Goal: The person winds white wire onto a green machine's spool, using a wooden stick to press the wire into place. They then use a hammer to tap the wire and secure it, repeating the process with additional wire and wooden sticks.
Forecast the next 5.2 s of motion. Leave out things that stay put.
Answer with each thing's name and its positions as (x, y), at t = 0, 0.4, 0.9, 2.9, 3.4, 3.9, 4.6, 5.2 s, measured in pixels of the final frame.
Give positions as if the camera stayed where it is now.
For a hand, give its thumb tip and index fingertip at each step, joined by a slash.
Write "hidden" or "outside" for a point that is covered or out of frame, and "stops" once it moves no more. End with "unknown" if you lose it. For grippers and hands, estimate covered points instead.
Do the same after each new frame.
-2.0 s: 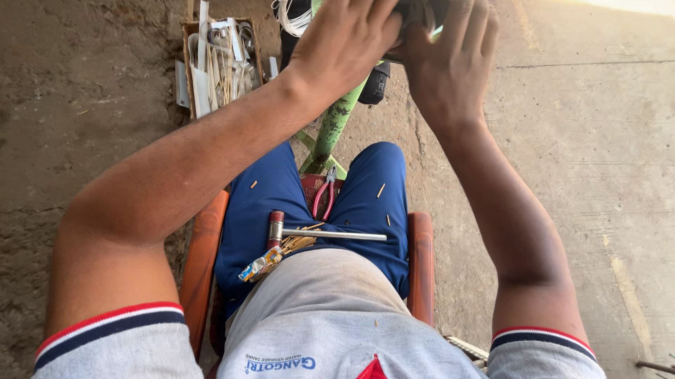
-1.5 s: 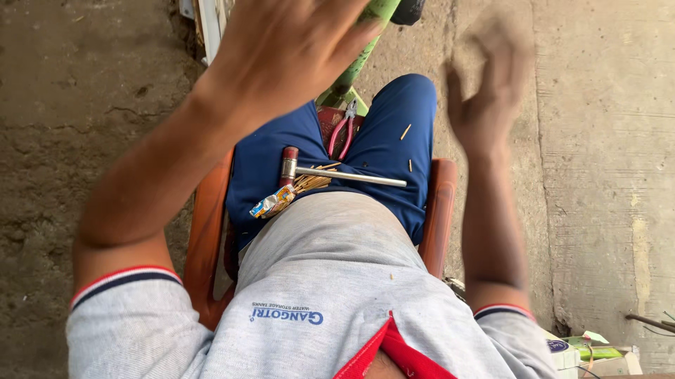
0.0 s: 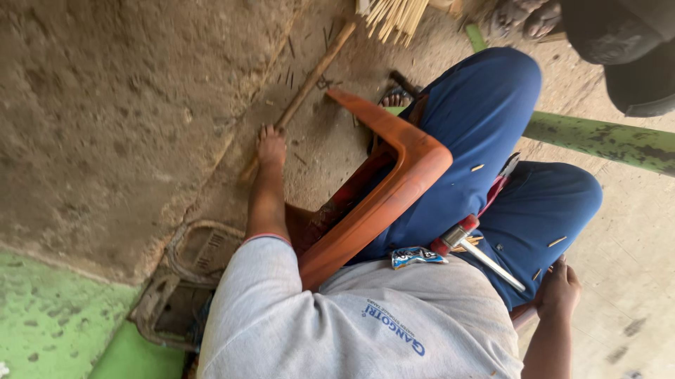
long wooden stick: (302, 97) (284, 112) outside outside outside outside hidden hidden
left hand: (282, 141)/(282, 119) (270, 178)/(257, 163) (489, 344)/(490, 372) unknown
right hand: (564, 252)/(546, 257) (557, 242)/(553, 245) outside outside outside outside unknown

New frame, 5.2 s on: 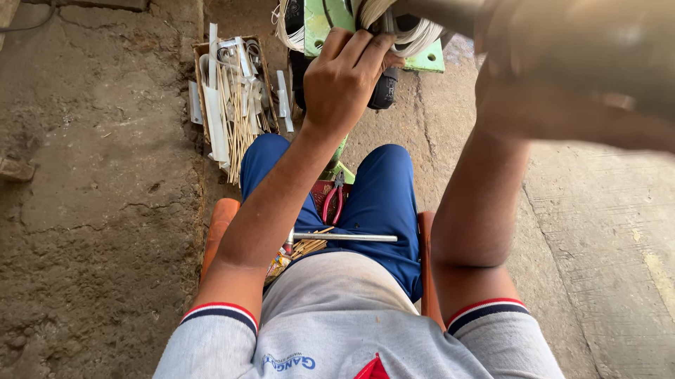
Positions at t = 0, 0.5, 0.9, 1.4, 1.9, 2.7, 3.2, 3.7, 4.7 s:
long wooden stick: (559, 42) (549, 31) (570, 108) (572, 70) (556, 97) (576, 182) (570, 165) (564, 107) (547, 97)
left hand: (395, 55)/(385, 35) (404, 62)/(390, 40) (402, 55)/(387, 41) (404, 58)/(389, 39) (400, 62)/(383, 42) (381, 63)/(407, 44) (379, 71)/(401, 44) (378, 73)/(401, 46) (392, 70)/(396, 43)
right hand: outside/(590, 29) outside/(588, 2) outside/(628, 115) (625, 152)/(558, 18) (658, 202)/(607, 65) (656, 341)/(592, 190) (633, 295)/(596, 160) (666, 232)/(621, 118) (656, 214)/(613, 82)

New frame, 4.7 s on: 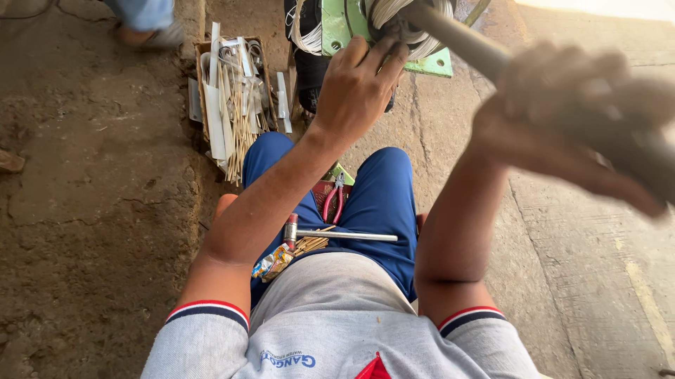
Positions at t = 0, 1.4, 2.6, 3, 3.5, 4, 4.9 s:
long wooden stick: (554, 105) (551, 54) (546, 71) (540, 70) (516, 17) (545, 82) (566, 204)
left hand: (397, 73)/(402, 47) (390, 75)/(399, 49) (391, 76)/(401, 48) (388, 76)/(399, 48) (390, 75)/(403, 48) (392, 74)/(399, 49) (383, 5)/outside
right hand: (654, 220)/(619, 93) (588, 132)/(544, 27) outside/(621, 144) outside/(598, 120) (654, 59)/(577, 34) outside/(594, 96) (523, 235)/(490, 211)

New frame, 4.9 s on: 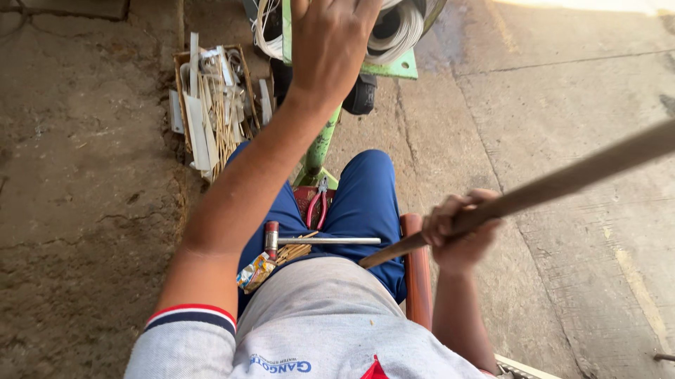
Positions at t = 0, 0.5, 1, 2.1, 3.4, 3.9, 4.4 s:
long wooden stick: (538, 192) (530, 171) (545, 246) (543, 118) (541, 160) (535, 126) (423, 3)
right hand: (499, 224)/(467, 202) (441, 228)/(416, 214) (586, 281)/(565, 248) (519, 57)/(487, 50) (586, 143)/(562, 151) (514, 65)/(502, 83) outside

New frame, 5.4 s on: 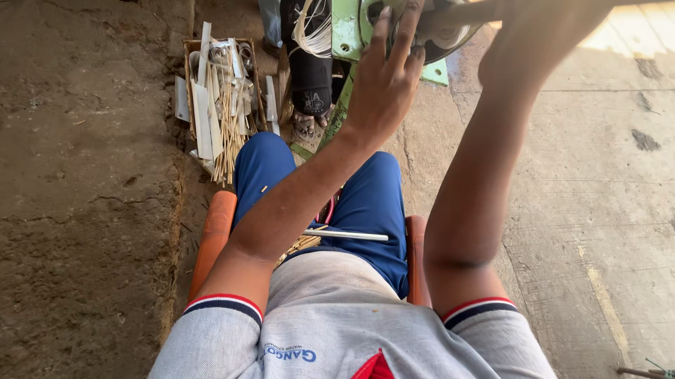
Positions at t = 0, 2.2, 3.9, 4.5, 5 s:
long wooden stick: (496, 8) hidden hidden (551, 118) (549, 82)

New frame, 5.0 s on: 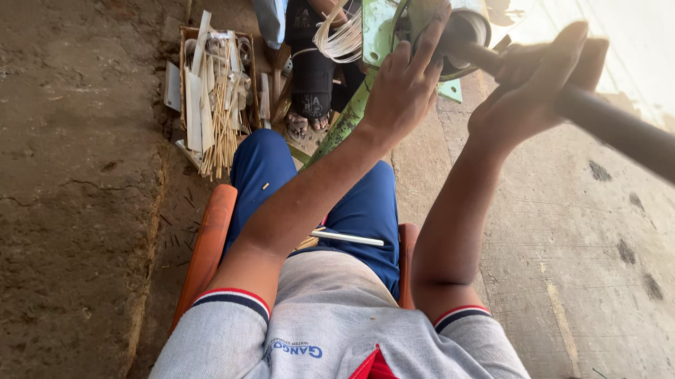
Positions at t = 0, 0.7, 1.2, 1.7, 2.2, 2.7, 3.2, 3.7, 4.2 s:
long wooden stick: (570, 102) (568, 21) (572, 83) (584, 130) (481, 134) (135, 185) hidden hidden hidden
left hand: (434, 74)/(434, 56) (423, 70)/(424, 65) (433, 65)/(437, 45) (426, 78)/(441, 61) (330, 189)/(323, 168) (151, 230)/(131, 232) (196, 143)/(183, 126) (431, 67)/(423, 56) unknown
right hand: (576, 31)/(552, 53) outside (516, 1)/(494, 25) (587, 83)/(566, 109) (371, 218)/(379, 177) (367, 198)/(376, 182) (418, 154)/(433, 140) (426, 84)/(438, 73) (427, 156)/(436, 140)

